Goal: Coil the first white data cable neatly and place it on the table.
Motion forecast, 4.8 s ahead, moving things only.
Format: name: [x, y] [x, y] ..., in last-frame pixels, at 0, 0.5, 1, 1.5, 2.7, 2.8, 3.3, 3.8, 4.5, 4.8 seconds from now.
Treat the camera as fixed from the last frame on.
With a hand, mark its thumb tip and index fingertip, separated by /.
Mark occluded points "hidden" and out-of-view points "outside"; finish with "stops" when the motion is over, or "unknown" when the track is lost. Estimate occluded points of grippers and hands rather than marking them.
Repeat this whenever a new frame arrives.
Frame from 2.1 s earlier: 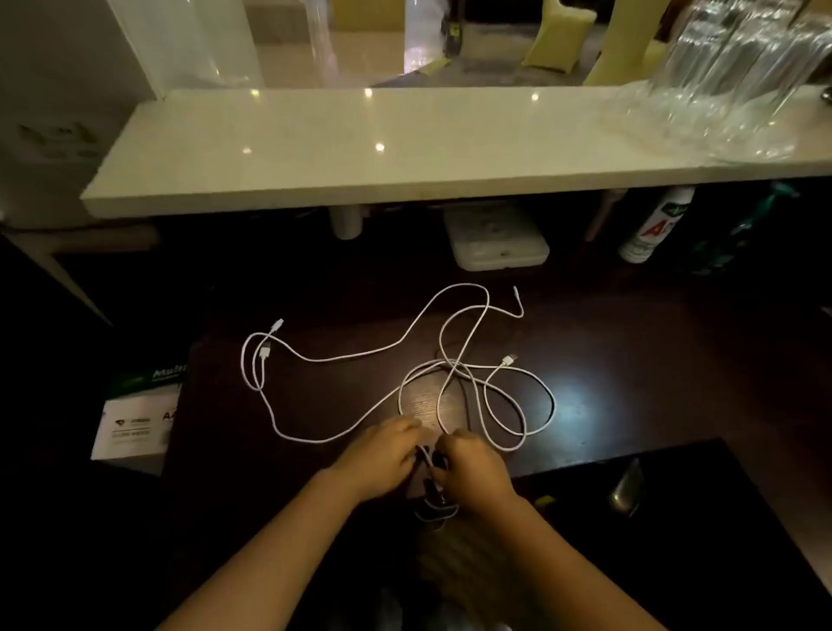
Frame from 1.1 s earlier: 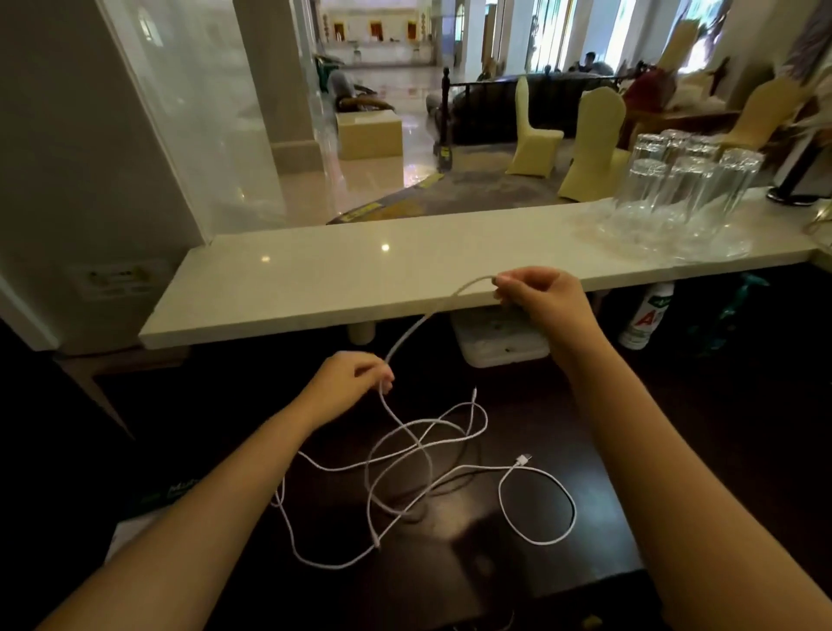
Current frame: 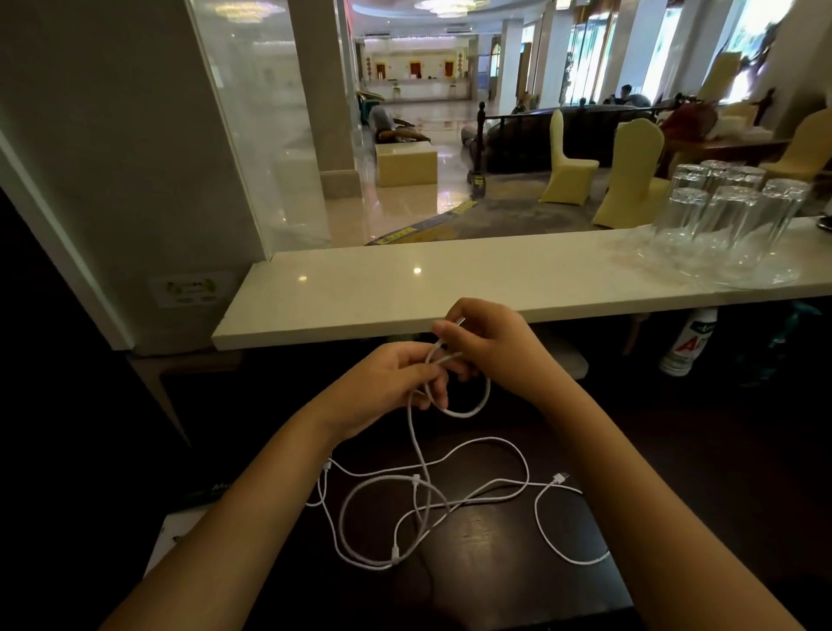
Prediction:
white USB data cable: [420, 455] [404, 461] [387, 474] [372, 483] [365, 448] [357, 436] [388, 428] [357, 415] [325, 435] [311, 442]
left hand: [443, 367]/[468, 374] [410, 367]/[428, 368] [405, 385]/[421, 398] [405, 410]/[416, 403] [372, 385]/[404, 374] [364, 377]/[395, 376] [360, 367]/[369, 359] [244, 362]/[250, 356] [322, 375]/[335, 367] [291, 385]/[316, 374]
right hand: [431, 327]/[437, 336] [434, 370]/[421, 348] [438, 374]/[423, 312] [416, 404]/[417, 398] [423, 369]/[412, 369] [424, 364]/[415, 366] [405, 376]/[380, 375] [506, 384]/[505, 404] [339, 474]/[323, 449] [371, 491]/[372, 501]

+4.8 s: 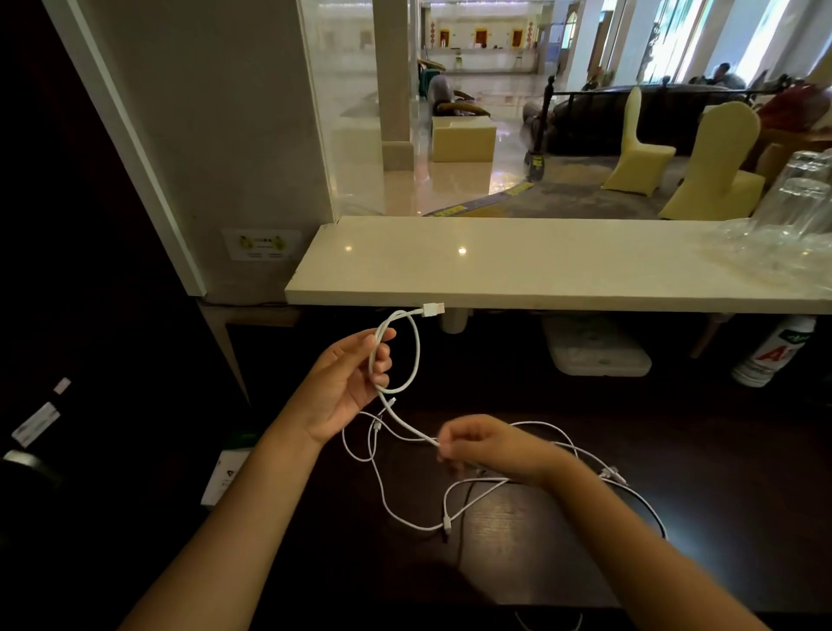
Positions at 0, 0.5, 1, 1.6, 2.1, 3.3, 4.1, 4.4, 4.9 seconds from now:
white USB data cable: [387, 397] [389, 440] [427, 419] [391, 392] [390, 398] [376, 402] [402, 435] [388, 403] [407, 427]
left hand: [381, 338]/[398, 333] [380, 391]/[386, 399] [389, 408]/[405, 413] [377, 384]/[400, 371] [385, 377]/[407, 368] [348, 364]/[362, 362] [382, 410]/[395, 416] [369, 370]/[379, 368] [380, 403]/[384, 411]
right hand: [436, 452]/[439, 462] [479, 429]/[494, 430] [456, 348]/[437, 360] [395, 402]/[380, 382] [423, 359]/[412, 316] [457, 472]/[457, 488] [462, 397]/[451, 407] [383, 478]/[365, 498] [488, 379]/[490, 393]

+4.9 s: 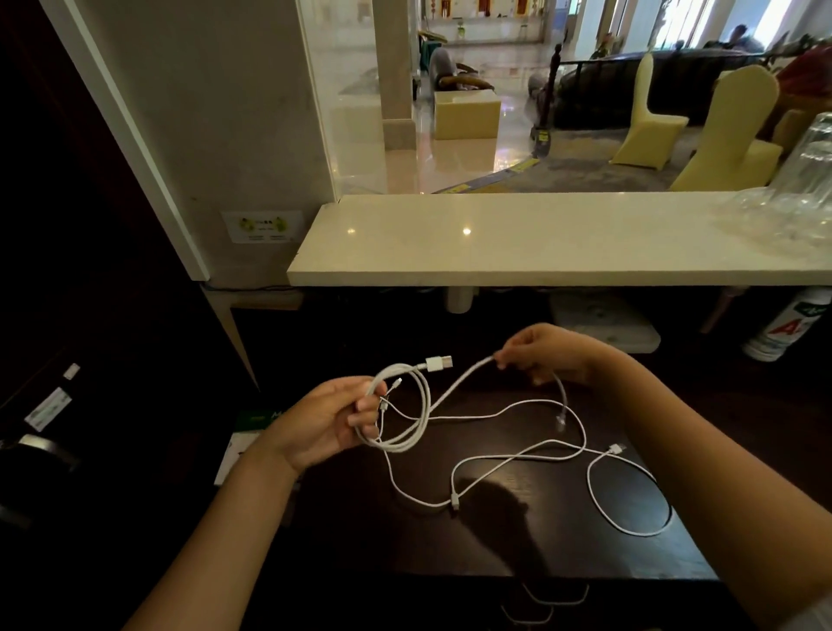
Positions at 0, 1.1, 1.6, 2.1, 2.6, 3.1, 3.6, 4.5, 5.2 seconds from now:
white USB data cable: [413, 406] [410, 389] [392, 374] [423, 375] [425, 388] [418, 392] [445, 378] [452, 406] [450, 413]
left hand: [386, 382]/[389, 390] [385, 370]/[393, 368] [364, 371]/[366, 370] [388, 375]/[396, 372] [393, 389]/[400, 387] [405, 397]/[417, 399] [413, 374]/[428, 368] [429, 409]/[442, 382] [425, 409]/[429, 376]
right hand: [494, 357]/[496, 371] [436, 368]/[417, 370] [455, 389]/[461, 400] [453, 404]/[440, 409] [446, 404]/[421, 384] [432, 390]/[438, 387] [493, 356]/[494, 362] [476, 403]/[457, 400] [469, 404]/[450, 384]

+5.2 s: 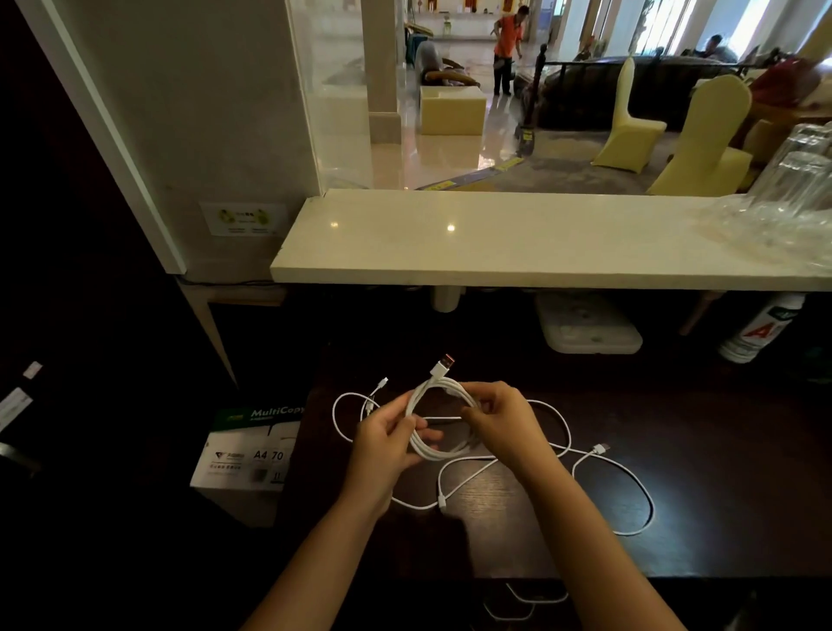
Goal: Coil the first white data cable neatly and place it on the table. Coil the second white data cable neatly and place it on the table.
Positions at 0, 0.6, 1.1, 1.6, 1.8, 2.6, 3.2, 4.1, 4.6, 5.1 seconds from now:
white USB data cable: [441, 416] [457, 417] [447, 420] [439, 423] [445, 430] [459, 434] [456, 446] [327, 341] [319, 363] [370, 396]
white USB data cable: [539, 402] [539, 402] [539, 402] [539, 402] [539, 402] [539, 402] [539, 402] [539, 402] [442, 380] [537, 401]
white USB data cable: [481, 470] [481, 470] [481, 470] [481, 470] [481, 470] [481, 470] [481, 470] [481, 470] [482, 441] [552, 424]
left hand: [415, 412]/[419, 379] [434, 417]/[449, 395] [426, 411]/[440, 394] [426, 400]/[448, 392] [426, 403]/[449, 398] [431, 416]/[455, 415] [422, 441]/[432, 424] [319, 374]/[317, 366] [315, 403]/[315, 397] [355, 427]/[353, 422]
right hand: [460, 407]/[440, 387] [461, 394]/[457, 387] [460, 397]/[457, 383] [452, 402]/[446, 388] [451, 410]/[450, 397] [470, 403]/[474, 401] [475, 431]/[475, 429] [361, 361]/[356, 364] [378, 455]/[388, 423] [473, 454]/[477, 424]

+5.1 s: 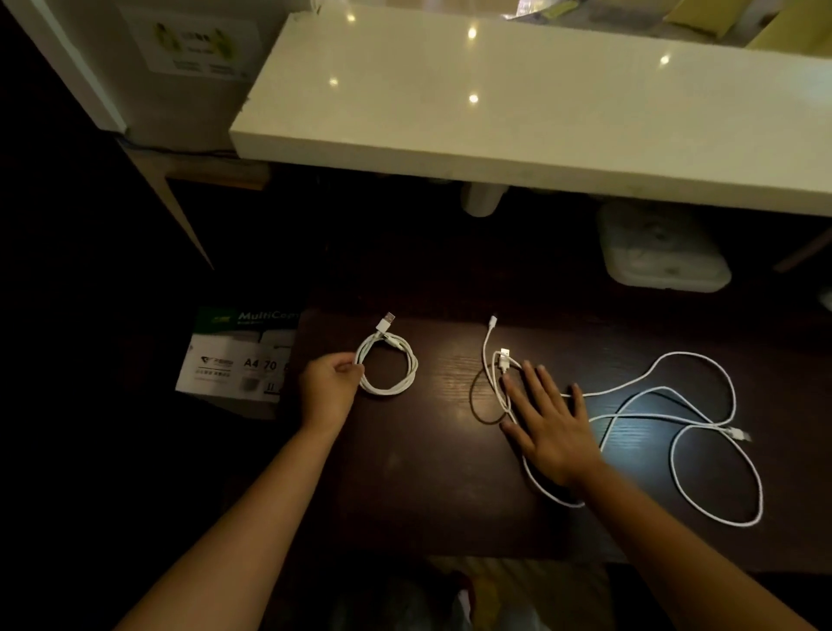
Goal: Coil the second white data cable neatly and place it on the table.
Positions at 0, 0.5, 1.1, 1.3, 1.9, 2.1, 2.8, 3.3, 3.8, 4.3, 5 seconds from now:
white USB data cable: [386, 362] [404, 411] stops
white USB data cable: [630, 383] [643, 381] [630, 380] [578, 365] [439, 313] [446, 368] [494, 350] [489, 356] [493, 369] [498, 390] [473, 338]
white USB data cable: [630, 402] [658, 411] hidden hidden hidden hidden hidden hidden hidden hidden hidden
left hand: [359, 365]/[356, 357] [362, 374]/[343, 353] [458, 371]/[456, 321] [500, 334]/[513, 346] [495, 213]/[549, 188] [535, 264]/[585, 287] [534, 350]/[552, 360] [493, 321]/[510, 252] [495, 347]/[540, 304] [509, 378]/[557, 350] [508, 305]/[537, 301]
right hand: [507, 415]/[512, 372] [501, 425]/[509, 375] [510, 369]/[495, 389] [590, 292]/[561, 305] [578, 353]/[546, 328] [575, 346]/[524, 330] [580, 270]/[588, 260] [585, 284]/[563, 332] [572, 329]/[553, 308] [553, 346]/[543, 346] [601, 278]/[529, 290]

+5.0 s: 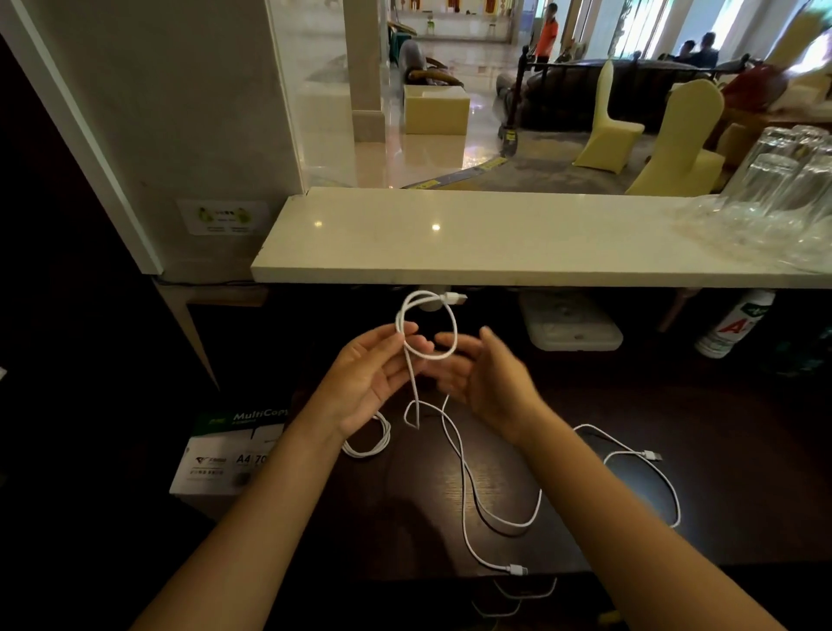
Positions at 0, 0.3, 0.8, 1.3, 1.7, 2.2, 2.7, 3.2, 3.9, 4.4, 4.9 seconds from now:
white USB data cable: [413, 380] [394, 364] [380, 364] [409, 367] [403, 353] [393, 382] [416, 373] [419, 366] [357, 332] [413, 362] [399, 364]
left hand: [410, 337]/[423, 332] [365, 298]/[377, 294] [319, 281]/[337, 294] [349, 315]/[364, 332] [386, 341]/[402, 348] [376, 341]/[389, 349] [396, 356]/[419, 360] [401, 343]/[414, 352] [329, 308]/[339, 300] [377, 348]/[394, 343] [393, 359]/[403, 352]
right hand: [474, 327]/[432, 336] [409, 400]/[396, 416] [444, 417]/[439, 436] [479, 342]/[470, 354] [411, 326]/[412, 334] [414, 345]/[431, 353] [443, 341]/[439, 347] [458, 329]/[449, 336] [439, 455]/[434, 475] [487, 323]/[471, 333] [418, 339]/[407, 339]

